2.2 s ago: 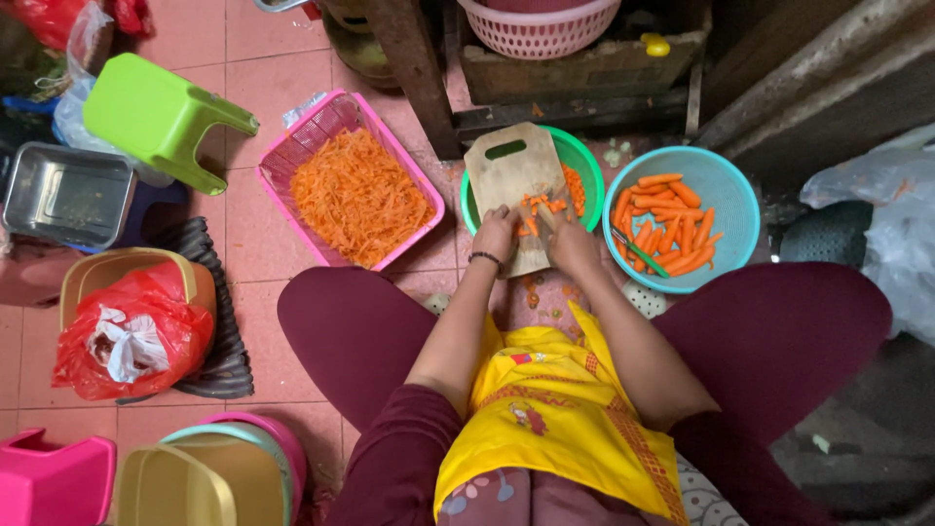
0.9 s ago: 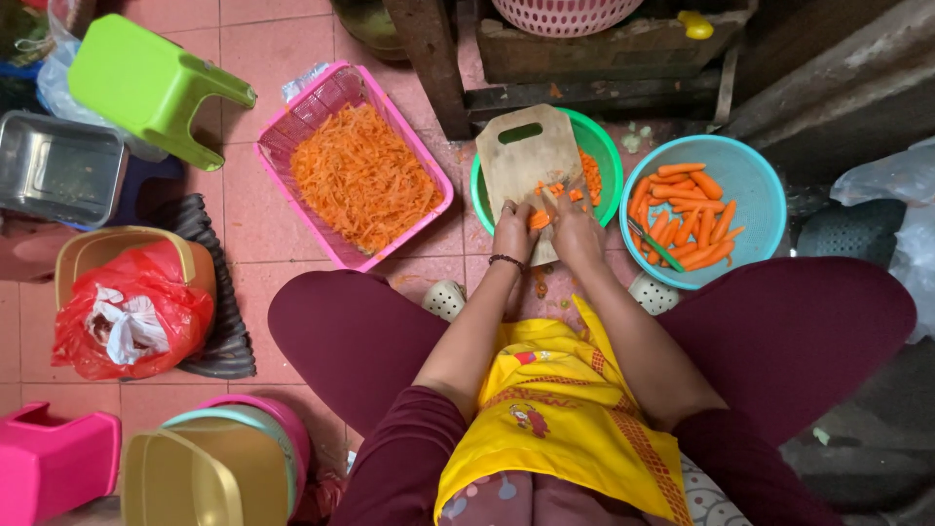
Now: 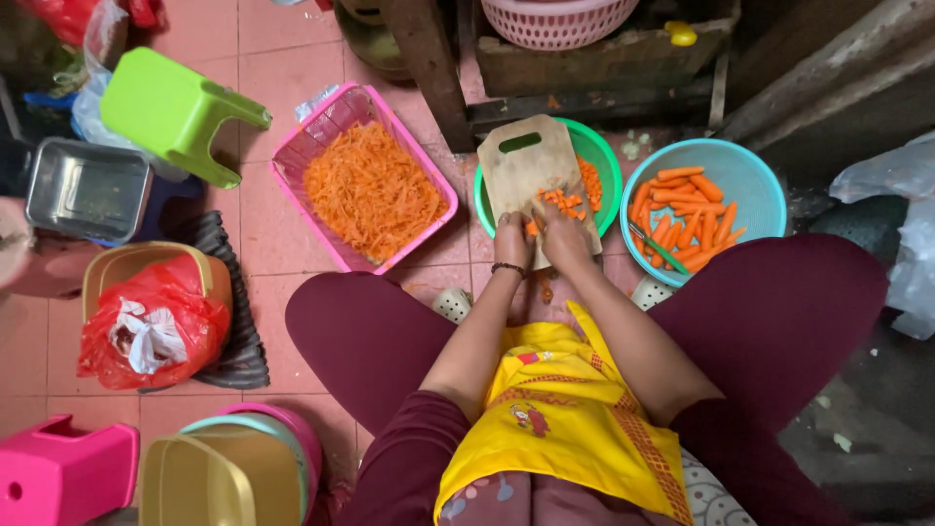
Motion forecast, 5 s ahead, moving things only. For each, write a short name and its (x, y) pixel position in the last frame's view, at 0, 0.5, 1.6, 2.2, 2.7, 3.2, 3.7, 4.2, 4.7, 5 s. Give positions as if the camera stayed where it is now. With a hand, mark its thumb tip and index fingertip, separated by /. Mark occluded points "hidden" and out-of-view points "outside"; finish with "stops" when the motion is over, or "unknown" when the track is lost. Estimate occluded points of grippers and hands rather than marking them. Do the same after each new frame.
crinkle cutter with wooden handle: (538, 210) (543, 220) (564, 185) (591, 193) (578, 176) (559, 216) (554, 206) (549, 204) (550, 212) (551, 213)
bunch of cut carrot strips: (532, 226) (569, 210) hidden hidden hidden hidden hidden hidden hidden hidden
left hand: (532, 237)/(526, 224) (514, 237)/(486, 225) (487, 230)/(480, 235) (492, 235)/(483, 240) (508, 237)/(492, 222) (533, 235)/(526, 217) (548, 228)/(542, 218) (550, 225)/(542, 219) (546, 231)/(539, 228) (523, 227)/(489, 218)
right hand: (548, 230)/(549, 207) (546, 233)/(551, 224) (563, 198)/(570, 178) (595, 204)/(599, 194) (578, 182)/(588, 173) (558, 231)/(564, 211) (564, 222)/(566, 212) (562, 221)/(561, 211) (557, 229)/(562, 201) (563, 231)/(563, 203)

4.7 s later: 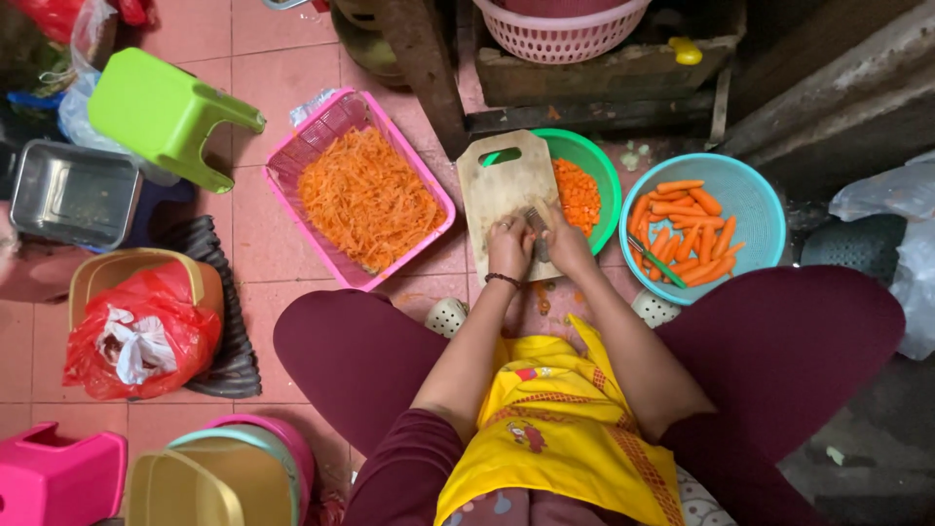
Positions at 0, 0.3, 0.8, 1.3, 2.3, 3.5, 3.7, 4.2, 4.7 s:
left hand: (535, 237)/(528, 234) (512, 232)/(478, 223) (532, 235)/(529, 223) (528, 232)/(524, 227) (527, 237)/(524, 235) (536, 252)/(528, 236) stops
right hand: (546, 235)/(551, 207) (552, 237)/(552, 209) (549, 235)/(554, 221) (549, 236)/(541, 221) (544, 239)/(536, 231) (549, 241)/(556, 214) (546, 243)/(544, 230) (549, 241)/(540, 227) (546, 246)/(544, 235)

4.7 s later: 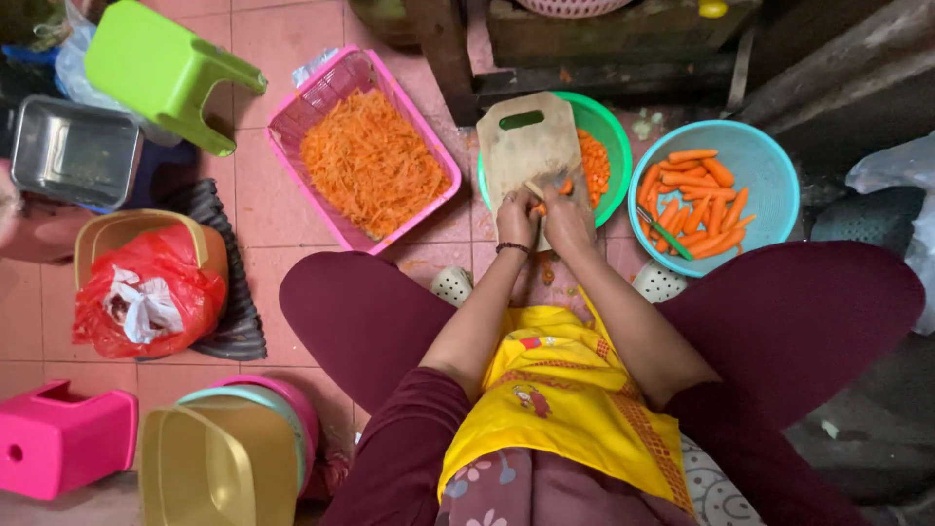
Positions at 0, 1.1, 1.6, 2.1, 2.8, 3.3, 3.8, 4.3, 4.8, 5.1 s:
crinkle cutter with wooden handle: (536, 190) (589, 162) (559, 184) (547, 174) (538, 183) (541, 186) (561, 184) (555, 183) stops
short carrot piece: (539, 209) hidden (525, 182) (542, 205) (539, 210) (537, 206) (534, 203) (533, 197) (537, 201) (544, 199)
left hand: (538, 211)/(534, 205) (568, 194)/(565, 169) (529, 188)/(523, 174) (537, 201)/(533, 194) (531, 204)/(531, 202) (527, 199)/(527, 199) (532, 212)/(529, 195) (541, 213)/(543, 213) (536, 210)/(535, 193) (544, 205)/(540, 193)
right hand: (551, 210)/(549, 199) (595, 173)/(604, 166) (566, 186)/(567, 183) (555, 194)/(557, 183) (550, 203)/(552, 198) (548, 208)/(550, 196) (569, 196)/(571, 186) (570, 193)/(576, 187) (558, 202)/(563, 190) (560, 203)/(559, 191)

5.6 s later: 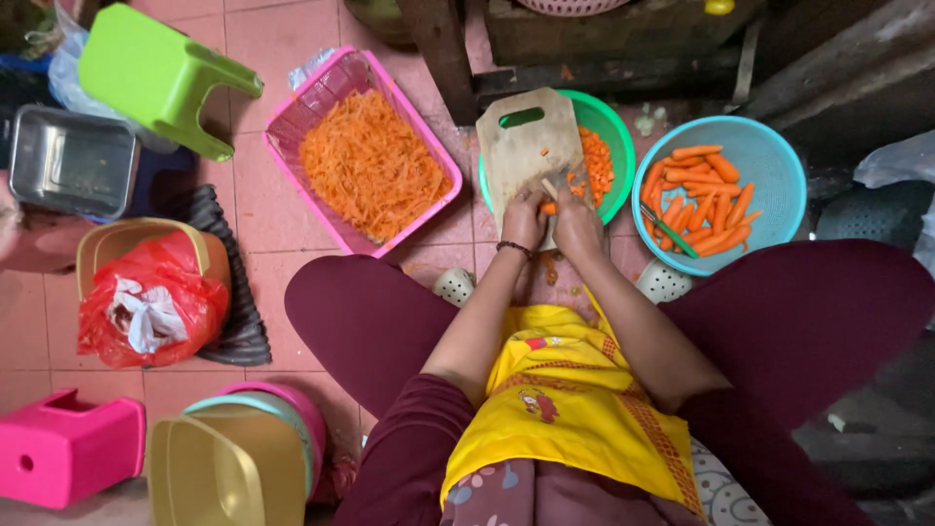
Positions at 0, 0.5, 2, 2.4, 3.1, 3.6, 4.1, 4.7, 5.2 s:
wooden cutting board: (533, 165) (533, 165) (536, 174) (525, 162) (509, 133) (558, 162) (560, 170) (553, 174) (535, 170)
crinkle cutter with wooden handle: (551, 188) (551, 191) (539, 201) (585, 159) (592, 147) (712, 116) (684, 171) (691, 142) (585, 182)
short carrot piece: (548, 207) (546, 210) (582, 197) hidden hidden hidden hidden hidden hidden
left hand: (546, 213)/(547, 201) (545, 215)/(541, 205) (514, 215)/(486, 201) (501, 190)/(488, 186) (473, 168)/(464, 165) (528, 201)/(504, 201) (530, 199)/(504, 186) (511, 191)/(482, 162) (535, 166)/(534, 153)
right hand: (565, 213)/(565, 204) (560, 215)/(564, 206) (541, 217)/(543, 198) (587, 167)/(596, 156) (596, 166)/(599, 156) (708, 123)/(725, 121) (678, 164)/(692, 176) (699, 130)/(712, 140) (584, 177)/(589, 171)

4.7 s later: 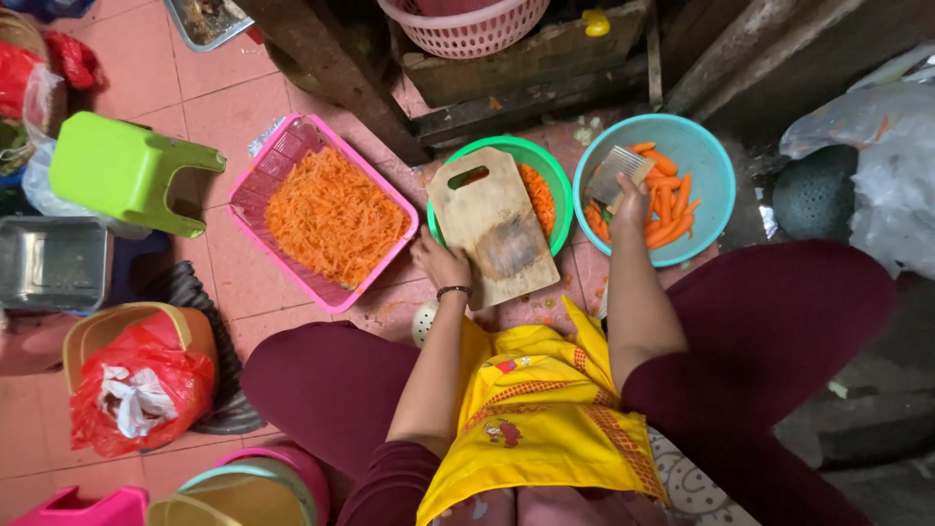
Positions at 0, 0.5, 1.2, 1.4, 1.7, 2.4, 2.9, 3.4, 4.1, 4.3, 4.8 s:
wooden cutting board: (492, 226) (467, 232) stops
crinkle cutter with wooden handle: (618, 174) (518, 236) (498, 232) (492, 241) (510, 304) (484, 239) (488, 235) (480, 234) (487, 239) (489, 231) (481, 241)
peeled carrot: hidden (467, 228) (494, 255) (495, 258) (471, 236) (486, 254) (484, 246) (479, 249) (481, 244) (482, 250) (489, 255)
left hand: (456, 248)/(424, 226) (472, 226)/(469, 213) (498, 261)/(491, 249) (500, 266)/(493, 249) (456, 238)/(448, 216) (489, 266)/(482, 250) (484, 253)/(478, 239) (483, 255)/(478, 244) (485, 249)/(476, 240) (486, 253)/(479, 243) (489, 251)/(482, 249)
right hand: (621, 164)/(637, 168) (515, 232)/(520, 225) (508, 250)/(509, 226) (495, 262)/(497, 233) (520, 319)/(518, 305) (504, 249)/(495, 239) (494, 250)/(499, 242) (491, 247)/(491, 238) (488, 255)/(488, 231) (494, 247)/(499, 221) (482, 254)/(488, 238)

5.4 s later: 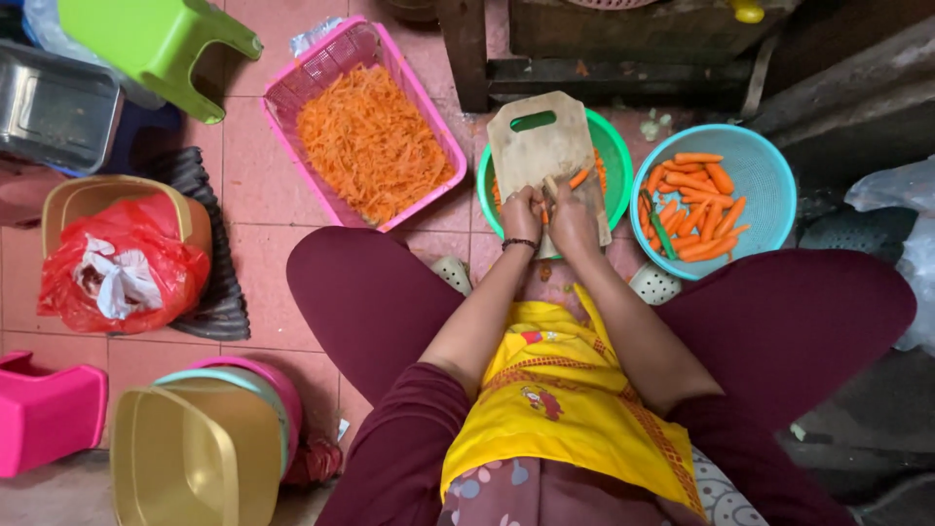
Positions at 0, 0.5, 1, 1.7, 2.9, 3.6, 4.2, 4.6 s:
crinkle cutter with wooden handle: (552, 190) (577, 191) (565, 197) (554, 191) (586, 185) (536, 207) (548, 186) (544, 190)
peeled carrot: (544, 213) (548, 204) (551, 209) (547, 210) (561, 198) (508, 167) (537, 201) (537, 206)
left hand: (539, 206)/(538, 202) (557, 212)/(538, 200) (545, 217)/(545, 206) (544, 214)/(543, 205) (561, 209)/(554, 195) (510, 176)/(505, 157) (538, 210)/(533, 197) (530, 207)/(532, 201)
right hand: (551, 206)/(560, 200) (583, 195)/(591, 185) (568, 207)/(570, 190) (560, 210)/(566, 196) (594, 193)/(602, 177) (539, 223)/(545, 211) (551, 202)/(555, 193) (551, 211)/(557, 190)

